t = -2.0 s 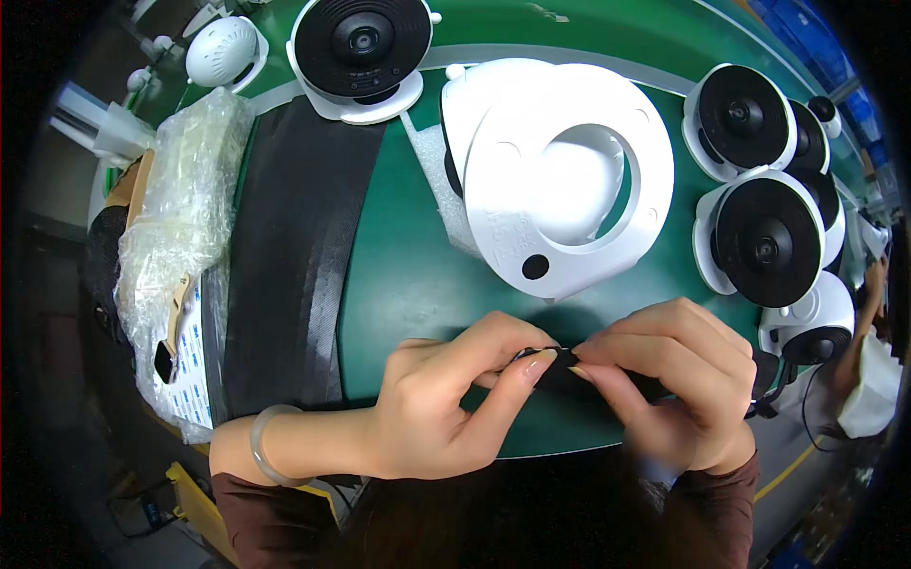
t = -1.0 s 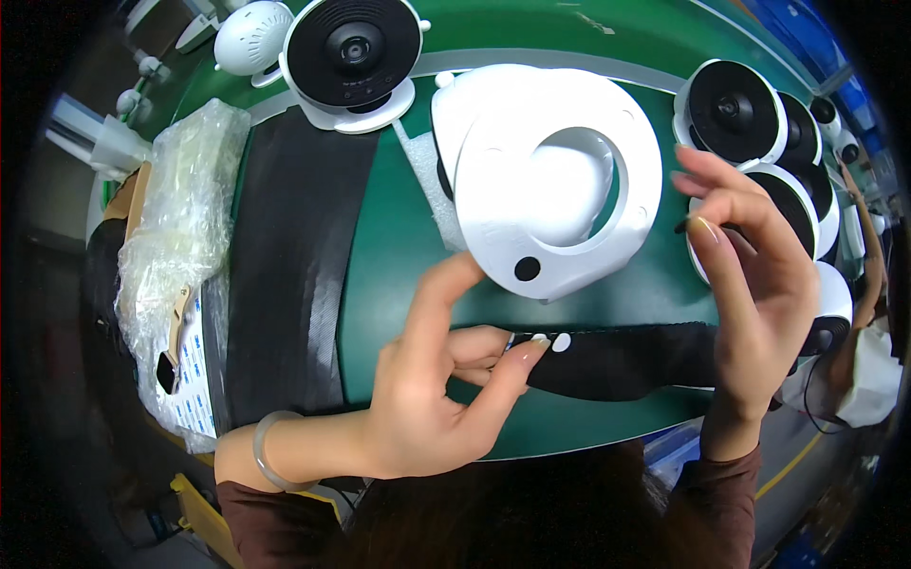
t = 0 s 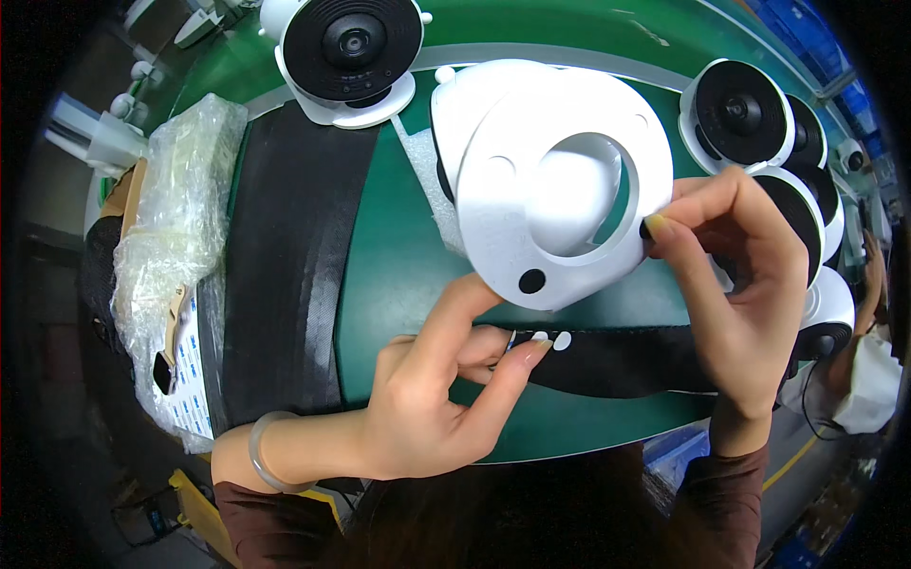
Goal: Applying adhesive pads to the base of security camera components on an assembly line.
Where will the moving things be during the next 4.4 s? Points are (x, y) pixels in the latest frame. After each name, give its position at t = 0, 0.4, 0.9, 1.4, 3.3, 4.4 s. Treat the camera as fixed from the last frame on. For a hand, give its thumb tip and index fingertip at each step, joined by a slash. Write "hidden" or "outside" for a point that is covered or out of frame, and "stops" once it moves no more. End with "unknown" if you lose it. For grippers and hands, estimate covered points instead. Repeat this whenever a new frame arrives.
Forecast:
black adhesive pad strip: (623, 360) (629, 362) (627, 386) (629, 392) (621, 402) (636, 365)
round black adhesive pad: (646, 229) (636, 240) (625, 243) stops
round black adhesive pad: hidden hidden hidden hidden (571, 379) (643, 161)
left hand: (529, 347)/(508, 278) (527, 342)/(474, 271) (543, 397)/(536, 376) (541, 388)/(545, 375) (541, 384)/(534, 377) (538, 359)/(492, 287)
right hand: (662, 225)/(675, 219) (626, 246)/(625, 209) (621, 359)/(620, 320) (596, 384)/(603, 370) (586, 394)/(600, 379) (665, 154)/(664, 144)

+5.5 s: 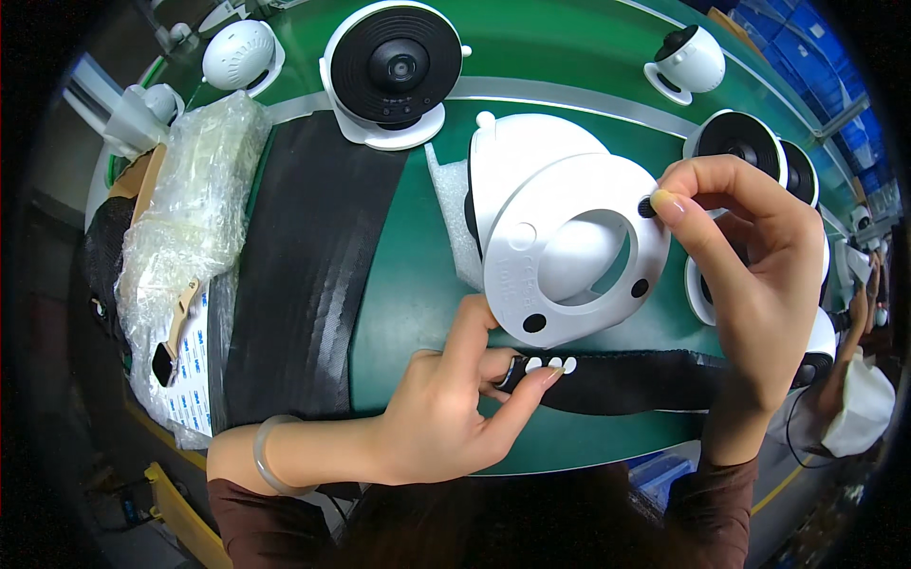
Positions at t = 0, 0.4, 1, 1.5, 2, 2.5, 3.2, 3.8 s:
black adhesive pad strip: (629, 381) (631, 380) (629, 381) (609, 402) (618, 407) (612, 405) (635, 404) (615, 391)
round black adhesive pad: hidden hidden hidden hidden (575, 387) (589, 382) (685, 367) (536, 233)
left hand: (548, 372)/(516, 308) (553, 373)/(516, 299) (552, 371)/(515, 300) (541, 390)/(551, 369) (541, 394)/(554, 379) (543, 391)/(552, 372) (558, 391)/(532, 322) (545, 375)/(515, 297)
right hand: (666, 206)/(669, 200) (673, 209)/(675, 203) (663, 188)/(702, 151) (615, 391)/(619, 369) (594, 395)/(601, 384) (605, 390)/(613, 380) (691, 378)/(702, 358) (562, 229)/(572, 211)

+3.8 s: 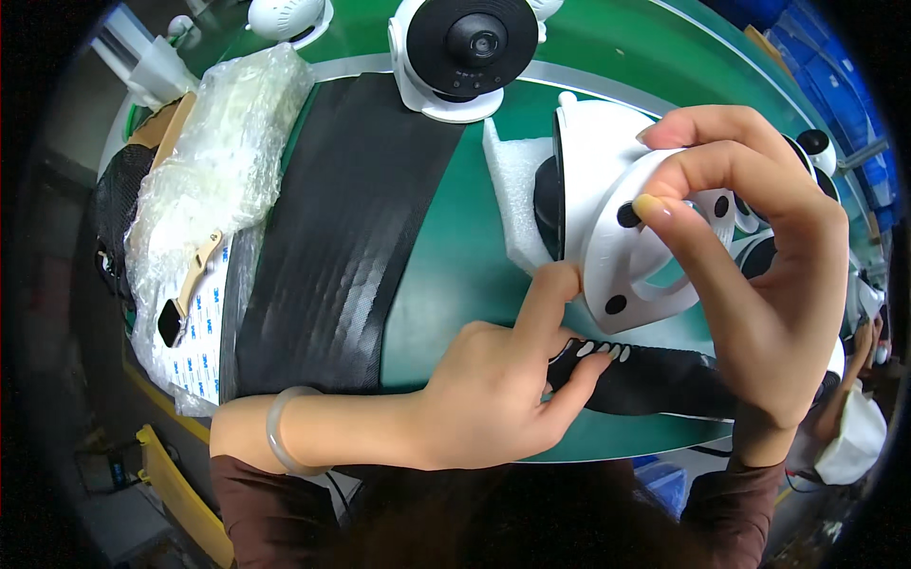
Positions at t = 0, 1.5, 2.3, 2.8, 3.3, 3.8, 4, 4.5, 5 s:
white security camera with ring base: (633, 211) hidden outside stops
white security camera with ring base: outside outside outside (716, 16) (750, 73) (638, 207) stops
black adhesive pad strip: (662, 381) (677, 369) (656, 372) (662, 371) (657, 366) (662, 375) (662, 384) (653, 403) (646, 402)
left hand: (593, 361)/(575, 280) (574, 345)/(580, 277) (570, 361)/(580, 319) (573, 339)/(580, 306) (552, 304)/(529, 252) (564, 336)/(560, 316) (580, 355)/(577, 346) (585, 375)/(590, 367) (580, 374)/(582, 360)

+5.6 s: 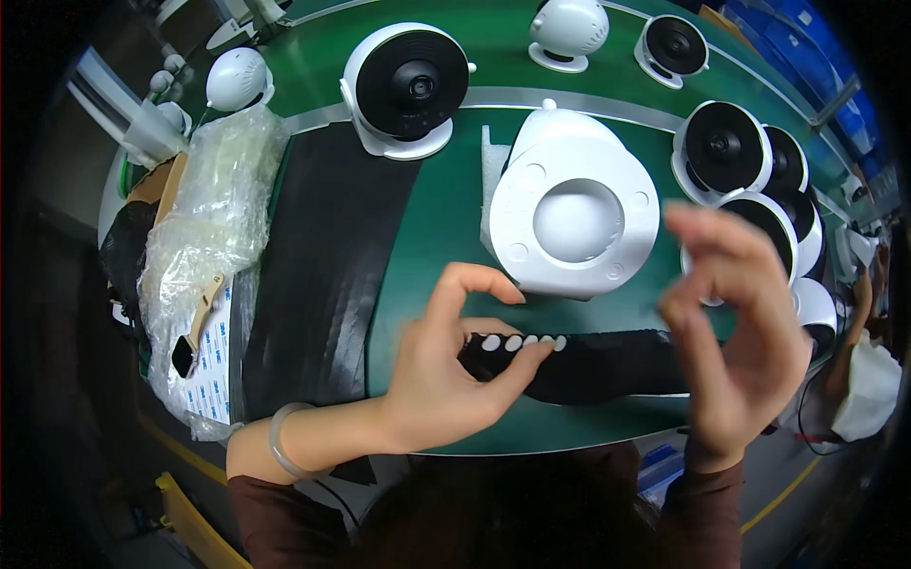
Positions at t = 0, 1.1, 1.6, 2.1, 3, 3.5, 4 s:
white security camera with ring base: (572, 202) (563, 207) (579, 214) (579, 214) (579, 216) stops
round black adhesive pad: (663, 309) (588, 204) (538, 209) stops
round black adhesive pad: hidden hidden hidden (564, 365) (657, 227) (647, 221) (649, 220)
left hand: (541, 348)/(517, 287) (545, 356)/(529, 277) (539, 364)/(529, 311) (528, 367)/(536, 355) (519, 356)/(506, 291) (521, 354)/(517, 289) (523, 356)/(522, 290)
right hand: (674, 308)/(683, 304) (588, 200)/(592, 189) (683, 155)/(674, 117) (582, 370)/(589, 355) (679, 225)/(675, 220) (661, 218)/(661, 210) (667, 209)/(692, 177)

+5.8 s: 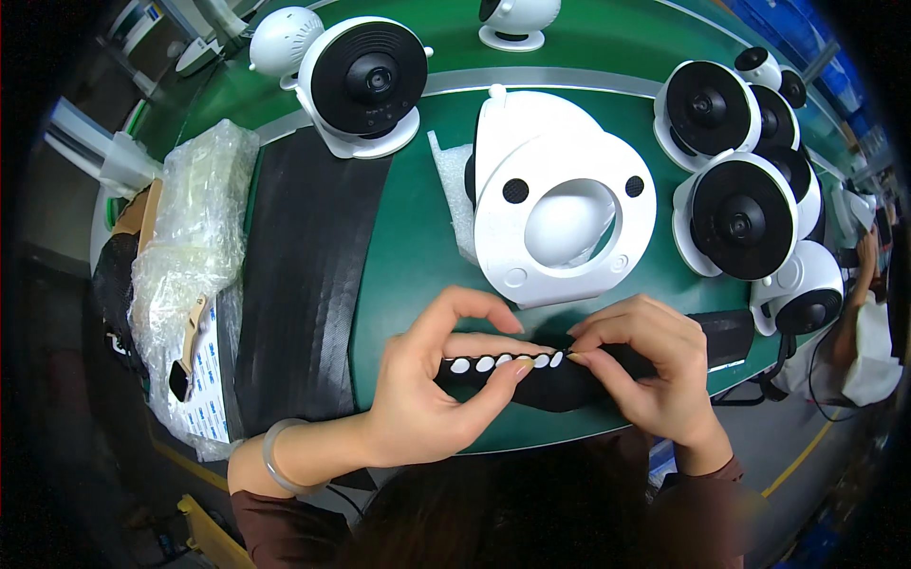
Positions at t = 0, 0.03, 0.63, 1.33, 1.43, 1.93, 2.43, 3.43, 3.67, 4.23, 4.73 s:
white security camera with ring base: (286, 43) (286, 43) (286, 43) (286, 43) (286, 43) (286, 43) (286, 43) (550, 53) (560, 58) stops
black adhesive pad strip: (591, 373) (590, 373) (576, 353) (567, 353) (569, 355) (568, 353) (597, 348) (626, 343) (621, 352) (612, 381) (570, 396)
round black adhesive pad: (569, 351) (569, 351) (570, 296) (553, 278) (554, 278) (548, 278) (533, 298) stops
left hand: (512, 370)/(506, 304) (512, 369)/(501, 298) (510, 342)/(518, 275) (517, 344)/(527, 285) (517, 345)/(526, 286) (516, 343)/(525, 283) (511, 347)/(526, 294) (530, 369)/(520, 341) (525, 383)/(534, 362) (515, 388)/(539, 350) (526, 384)/(532, 374)
right hand: (585, 355)/(592, 344) (585, 356)/(591, 346) (601, 313)/(607, 301) (570, 279)/(572, 265) (570, 280)/(571, 265) (579, 266)/(612, 215) (548, 2)/outside (591, 63)/(523, 9) (689, 75)/(645, 9) (593, 379)/(591, 358) (578, 380)/(576, 370)

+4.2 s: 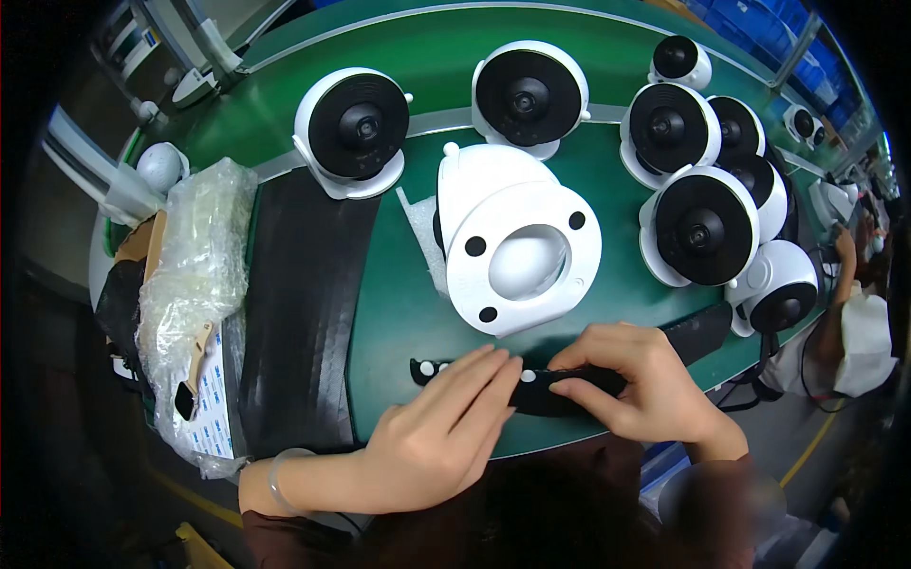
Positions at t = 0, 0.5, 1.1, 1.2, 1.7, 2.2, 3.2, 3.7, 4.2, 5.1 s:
white security camera with ring base: (517, 239) (517, 239) (517, 239) (517, 239) (517, 239) (519, 241) (515, 244) (485, 199) outside (466, 46)
black adhesive pad strip: (584, 387) (545, 401) (538, 400) (538, 400) (539, 398) (557, 368) (555, 366) (564, 372) (570, 351) (565, 360)
round black adhesive pad: hidden hidden (521, 381) (521, 381) (521, 383) (585, 293) (580, 288) hidden hidden hidden
left hand: (496, 397)/(514, 361) (505, 393)/(510, 384) (494, 383)/(507, 371) (494, 381)/(507, 370) (493, 386)/(505, 378) (491, 373)/(469, 315) (483, 372)/(487, 331) (489, 373)/(483, 324) (498, 370)/(520, 343) (506, 385)/(519, 358)
right hand: (567, 387)/(564, 368) (552, 387)/(547, 377) (545, 386)/(543, 369) (544, 385)/(542, 368) (538, 388)/(543, 377) (607, 292)/(606, 279) (603, 271)/(624, 238) (556, 290)/(518, 279) outside (513, 93)/(516, 100)

